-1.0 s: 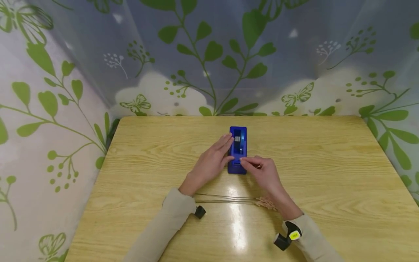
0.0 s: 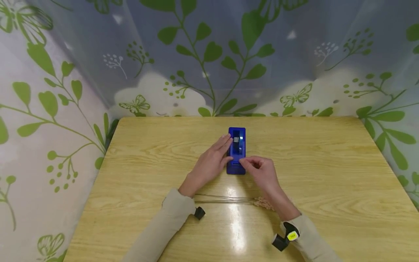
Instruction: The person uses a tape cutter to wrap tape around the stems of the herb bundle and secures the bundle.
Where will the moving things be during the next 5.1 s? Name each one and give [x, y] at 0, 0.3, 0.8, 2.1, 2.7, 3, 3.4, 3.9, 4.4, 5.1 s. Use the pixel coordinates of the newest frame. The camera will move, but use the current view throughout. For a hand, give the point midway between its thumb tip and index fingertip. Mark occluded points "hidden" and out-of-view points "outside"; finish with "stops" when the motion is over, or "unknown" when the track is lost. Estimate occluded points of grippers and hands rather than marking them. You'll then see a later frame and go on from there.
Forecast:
strip of clear tape: [240, 156] [240, 157] [240, 159] [239, 163] [240, 169] [240, 170] [240, 175] [239, 182] stops
right hand: [239, 159] [239, 162] [239, 165] [239, 173] [240, 179] [240, 182] [239, 188] [238, 202] [237, 207] [236, 207]

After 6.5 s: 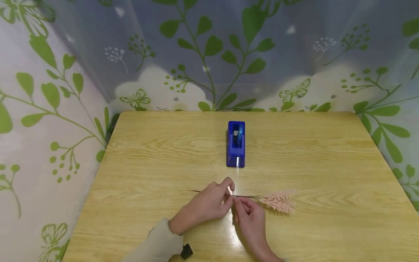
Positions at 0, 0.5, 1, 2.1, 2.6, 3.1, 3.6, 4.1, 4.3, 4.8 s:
right hand: [231, 195] [233, 195] [232, 196] [235, 202] [242, 194] [240, 197] [241, 196] stops

